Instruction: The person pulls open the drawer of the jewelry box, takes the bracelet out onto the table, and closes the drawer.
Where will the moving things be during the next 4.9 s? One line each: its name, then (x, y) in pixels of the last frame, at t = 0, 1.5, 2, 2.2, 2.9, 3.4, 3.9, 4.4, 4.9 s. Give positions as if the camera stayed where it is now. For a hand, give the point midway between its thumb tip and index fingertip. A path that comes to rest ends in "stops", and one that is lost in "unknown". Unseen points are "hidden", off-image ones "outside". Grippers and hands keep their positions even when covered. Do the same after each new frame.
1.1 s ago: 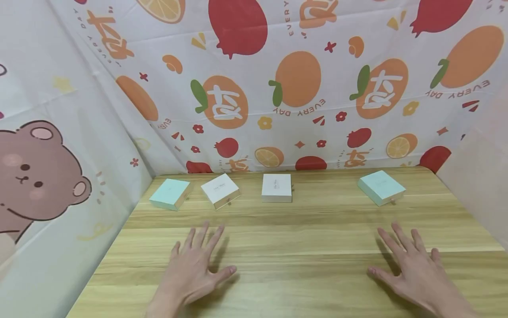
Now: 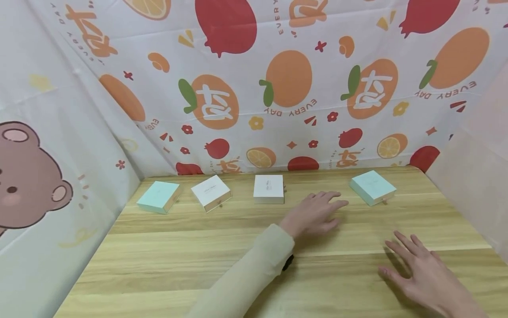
mint green jewelry box: (373, 187) (354, 196) (317, 225) (316, 226) (315, 228) (296, 237) (276, 242) (272, 242) (269, 242)
left hand: (331, 212) (343, 218) (313, 249) (308, 244) (301, 231) (282, 242) (263, 249) stops
right hand: (371, 260) (385, 256) (370, 254) (366, 252) (352, 244) (342, 245) (335, 243) (320, 243) (299, 240)

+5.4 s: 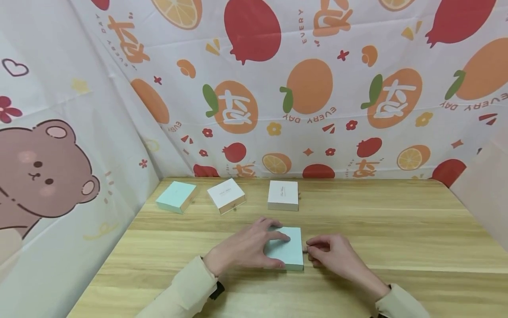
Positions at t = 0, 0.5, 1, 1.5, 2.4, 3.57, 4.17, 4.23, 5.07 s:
right hand: (293, 249) (289, 246) (288, 246) (288, 246) (293, 247) (297, 247) (300, 247) (300, 247) (304, 248)

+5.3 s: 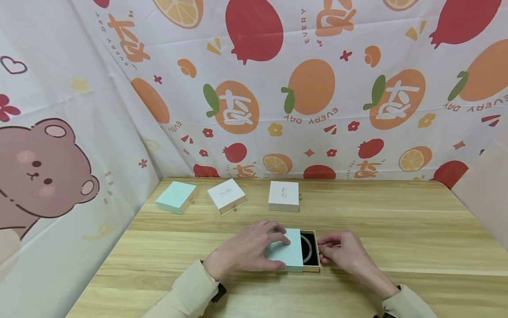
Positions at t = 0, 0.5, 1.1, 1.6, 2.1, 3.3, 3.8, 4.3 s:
right hand: (305, 249) (306, 249) (307, 249) (309, 249) (312, 250) (317, 250) (319, 250) (322, 251)

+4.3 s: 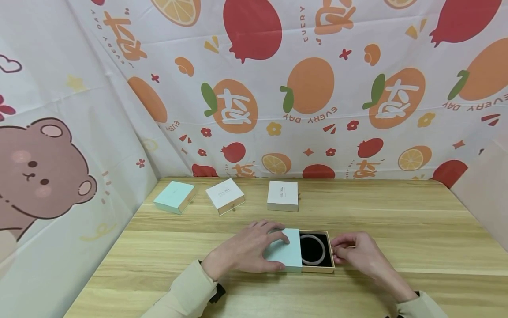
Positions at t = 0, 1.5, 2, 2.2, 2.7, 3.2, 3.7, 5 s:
pale bangle bracelet: (313, 249) (313, 249) (313, 249) (314, 250) (316, 251) (321, 251) (323, 251) (330, 240)
right hand: (321, 251) (323, 244) (309, 242) (305, 242) (308, 242) (318, 243) (318, 245) (329, 236)

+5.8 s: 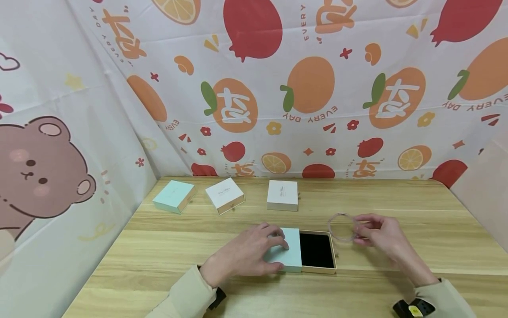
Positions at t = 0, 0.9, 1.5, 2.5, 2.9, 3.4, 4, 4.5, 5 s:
pale bangle bracelet: (343, 228) (362, 218) (371, 209) (373, 204) stops
right hand: (342, 226) (362, 216) (370, 208) (372, 207) (371, 207) (372, 205) (332, 237) (324, 249) (322, 249)

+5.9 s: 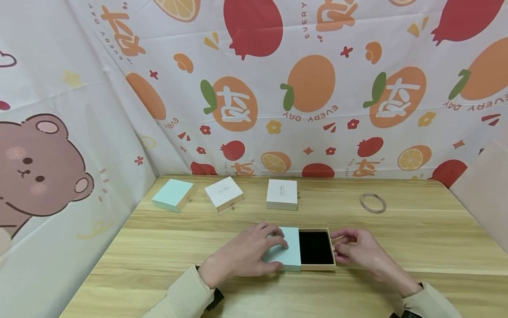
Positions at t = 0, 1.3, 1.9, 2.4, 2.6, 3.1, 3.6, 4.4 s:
right hand: (320, 244) (318, 245) (315, 245) (313, 245) (312, 245) (311, 245) (309, 245) (306, 245)

